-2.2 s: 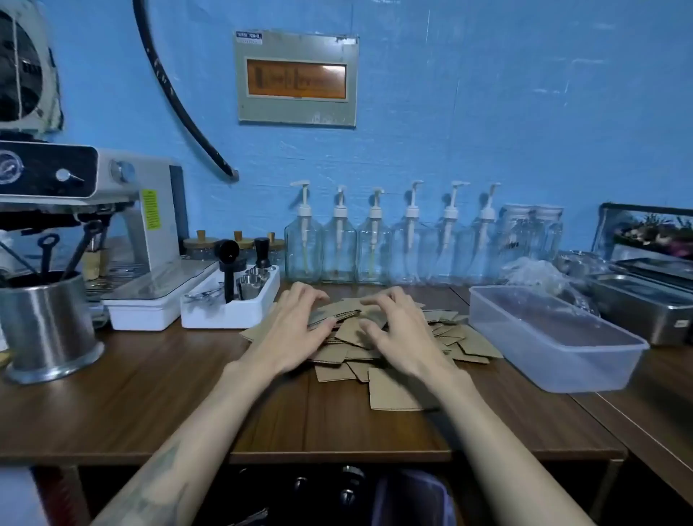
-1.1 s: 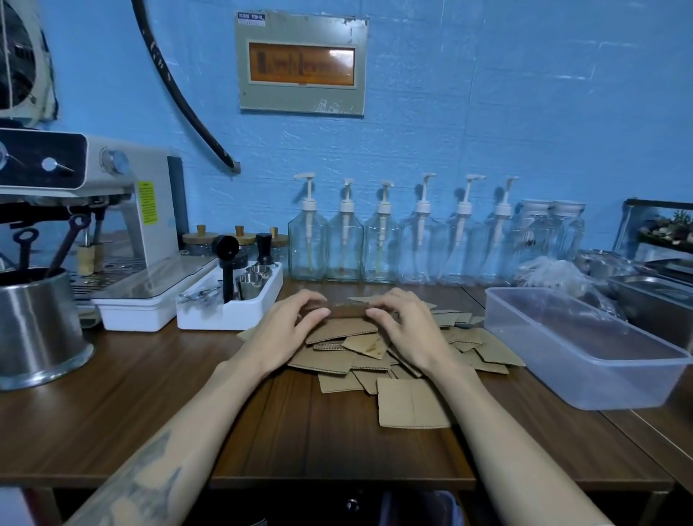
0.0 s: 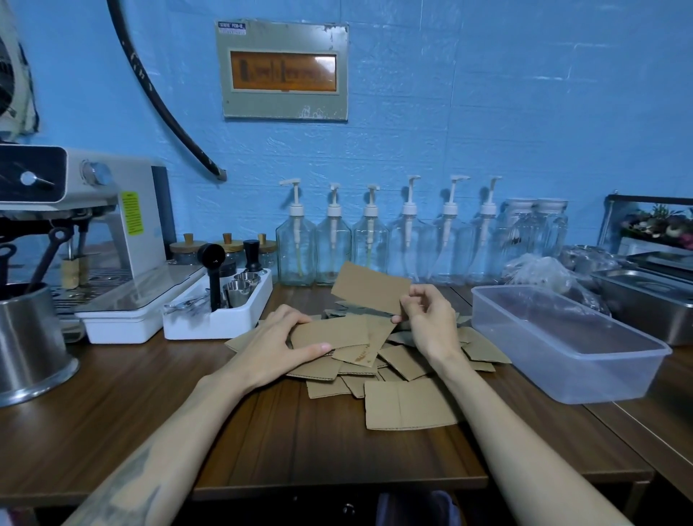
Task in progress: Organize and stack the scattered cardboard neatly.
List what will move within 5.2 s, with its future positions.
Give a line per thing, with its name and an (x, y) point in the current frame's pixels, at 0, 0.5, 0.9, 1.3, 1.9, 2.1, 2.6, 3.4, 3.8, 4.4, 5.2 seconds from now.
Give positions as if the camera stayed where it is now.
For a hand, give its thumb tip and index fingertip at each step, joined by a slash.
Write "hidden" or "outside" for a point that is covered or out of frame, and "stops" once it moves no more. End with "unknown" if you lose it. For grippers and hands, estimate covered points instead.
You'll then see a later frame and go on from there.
brown cardboard sleeve: (371, 289) (372, 289) (369, 296) (366, 299) (367, 306) hidden hidden hidden hidden hidden hidden
brown cardboard sleeve: (330, 333) (330, 330) (327, 326) (299, 304) (322, 297) (343, 315) (345, 314) (374, 305) (373, 304) (384, 288) hidden
stained brown cardboard sleeve: (366, 343) (366, 343) (366, 343) (366, 343) (366, 343) (366, 343) (366, 343) (366, 343) (369, 338) (354, 306) (354, 311)
left hand: (329, 346)/(316, 322) (329, 347)/(314, 316) (322, 340)/(314, 307) (288, 292)/(266, 271) (307, 301)/(310, 269) (332, 310)/(332, 291) (340, 317)/(335, 299) (353, 335)/(347, 313) (366, 359)/(365, 324) (317, 300)/(324, 300) (334, 315)/(336, 287)
right hand: (407, 298)/(404, 297) (405, 304)/(406, 297) (401, 306)/(402, 299) (399, 307)/(398, 299) (394, 310)/(393, 300) (386, 315)/(385, 305) (384, 324)/(359, 312) (395, 309)/(395, 305) (394, 309)/(395, 304) (404, 298)/(409, 293) (376, 318)/(376, 308)

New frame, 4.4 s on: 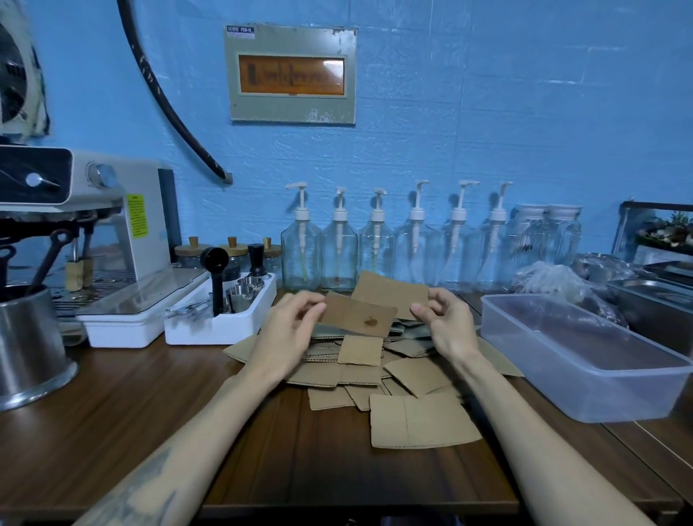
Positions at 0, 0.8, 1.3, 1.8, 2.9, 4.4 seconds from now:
stained brown cardboard sleeve: (358, 316) (358, 321) (385, 304) (381, 309) (397, 286) hidden
brown cardboard sleeve: (361, 350) (361, 350) (364, 344) (365, 341) (363, 333) (357, 331)
left hand: (321, 307)/(328, 307) (338, 323)/(340, 294) (385, 362)/(347, 321) (383, 351)/(345, 327) (349, 338)/(348, 302) (354, 328)/(352, 303)
right hand: (410, 306)/(416, 300) (382, 326)/(381, 316) (404, 308)/(409, 308) (400, 314)/(406, 314) (416, 299)/(422, 304) (380, 329)/(382, 325)

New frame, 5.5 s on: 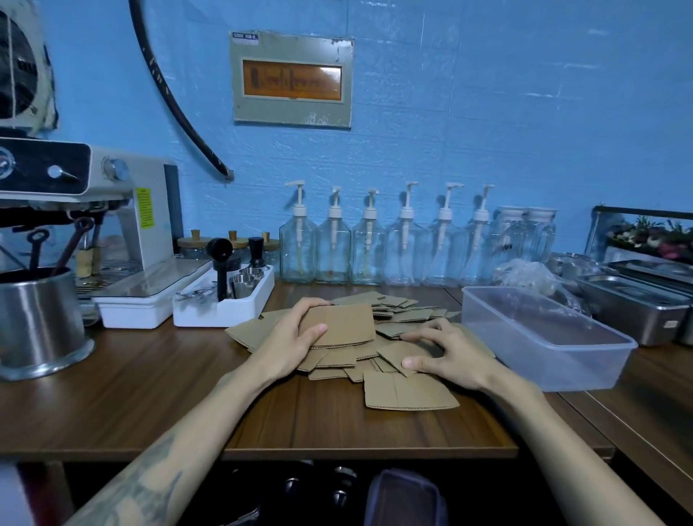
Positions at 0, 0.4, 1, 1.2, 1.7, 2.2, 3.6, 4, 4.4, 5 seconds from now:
brown cardboard sleeve: (404, 357) (404, 356) (387, 310) (371, 311) (358, 313) (342, 326) (337, 317) (339, 321) stops
brown cardboard sleeve: hidden hidden (404, 357) (404, 357) (404, 357) (404, 357) (404, 357) (398, 361) (406, 361) (425, 364)
left hand: (324, 324)/(330, 305) (325, 324)/(330, 305) (325, 323)/(331, 305) (330, 311)/(332, 302) (344, 335)/(332, 304) (334, 332)/(335, 297) (319, 319)/(324, 297) (322, 324)/(327, 300) stops
right hand: (402, 363)/(400, 336) (397, 381)/(397, 343) (400, 289)/(398, 252) (397, 304)/(393, 278) (381, 316)/(381, 312) (364, 324)/(354, 296) (400, 335)/(394, 322) (397, 358)/(397, 348) (405, 366)/(407, 340) (426, 368)/(427, 344)

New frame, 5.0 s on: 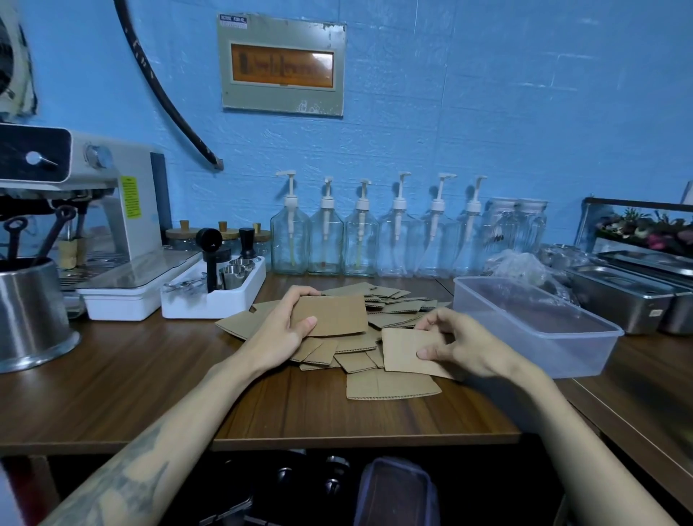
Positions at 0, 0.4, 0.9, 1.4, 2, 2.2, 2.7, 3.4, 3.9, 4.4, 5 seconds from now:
brown cardboard sleeve: (416, 352) (389, 319) (348, 311) (334, 319) (335, 322) (334, 321) (325, 306) (320, 305) (322, 305) (321, 303) hidden
brown cardboard sleeve: (353, 344) (353, 344) (353, 344) (353, 344) (353, 344) (353, 344) (353, 344) (337, 339) (352, 337) (375, 321) (324, 313)
left hand: (314, 317)/(320, 296) (316, 321)/(320, 296) (327, 312)/(323, 294) (320, 324)/(324, 298) (324, 320)/(319, 289) (322, 320)/(325, 299) (313, 308)/(314, 287) (307, 308)/(308, 287) (307, 308)/(308, 287) (308, 306)/(311, 287) (323, 322)/(323, 297)
right hand: (417, 357)/(418, 333) (397, 314)/(396, 303) (361, 313)/(371, 307) (357, 313)/(360, 272) (362, 316)/(353, 288) (362, 315)/(350, 289) (375, 330)/(378, 311) (349, 351)/(356, 316) (373, 357)/(372, 313) (404, 326)/(400, 307) (344, 314)/(354, 270)

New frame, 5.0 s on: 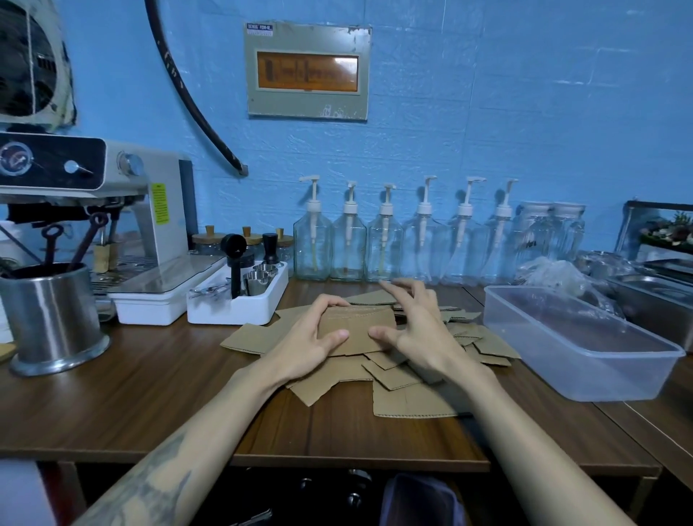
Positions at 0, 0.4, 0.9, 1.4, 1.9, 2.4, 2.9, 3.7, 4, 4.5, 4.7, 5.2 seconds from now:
brown cardboard sleeve: (251, 339) (251, 339) (273, 336) (268, 338) (273, 305) (344, 322) (347, 322) (348, 326) (351, 325) (358, 322) hidden hidden
brown cardboard sleeve: hidden hidden (302, 364) (302, 364) (302, 364) (302, 364) (302, 364) (300, 375) (298, 373) (308, 344) (331, 325) (348, 322)
left hand: (348, 332)/(348, 306) (344, 328)/(347, 310) (273, 317)/(281, 313) (279, 339)/(252, 316) (256, 303)/(258, 294) (332, 309)/(315, 303) (343, 325)/(336, 284) (310, 367)/(303, 329) (304, 369)/(298, 328) (305, 330)/(291, 317) (320, 311)/(310, 300) (342, 318)/(341, 287)
right hand: (370, 325)/(380, 278) (366, 327)/(360, 304) (367, 328)/(365, 304) (372, 322)/(371, 299) (374, 327)/(371, 301) (382, 313)/(364, 302) (356, 324)/(361, 286) (364, 325)/(357, 301) (368, 326)/(361, 301) (369, 326)/(361, 301) (373, 326)/(360, 300) (355, 328)/(353, 291)

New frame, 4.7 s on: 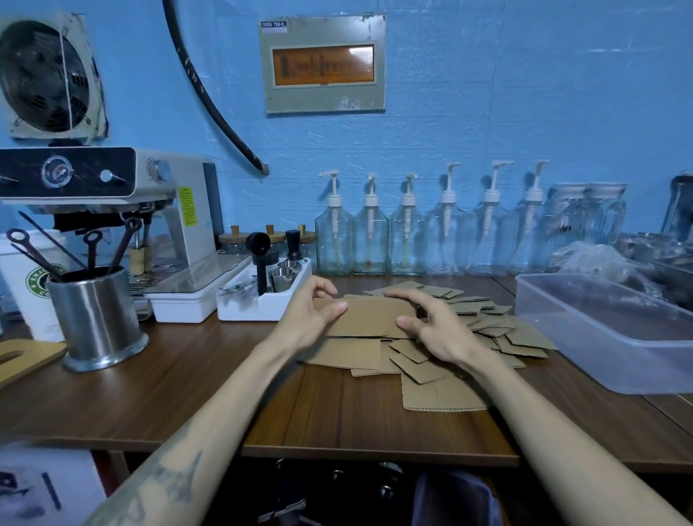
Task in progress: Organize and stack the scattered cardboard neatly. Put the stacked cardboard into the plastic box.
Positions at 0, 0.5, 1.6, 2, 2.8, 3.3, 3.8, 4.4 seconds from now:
brown cardboard sleeve: (357, 318) (375, 315) (379, 315) hidden hidden hidden hidden hidden
brown cardboard sleeve: (342, 354) (342, 354) (338, 349) (365, 319) (367, 320) (368, 307) (568, 278) (639, 279)
left hand: (344, 305)/(335, 295) (368, 312)/(365, 280) (336, 345)/(323, 330) (355, 305)/(339, 303) (361, 320)/(358, 296) (361, 310)/(343, 276) (499, 311)/(491, 289) (583, 304)/(578, 331)
right hand: (399, 319)/(385, 293) (381, 321)/(377, 284) (395, 318)/(390, 292) (400, 333)/(381, 294) (375, 326)/(371, 295) (376, 304)/(379, 282) (566, 279)/(573, 260) (625, 283)/(641, 263)

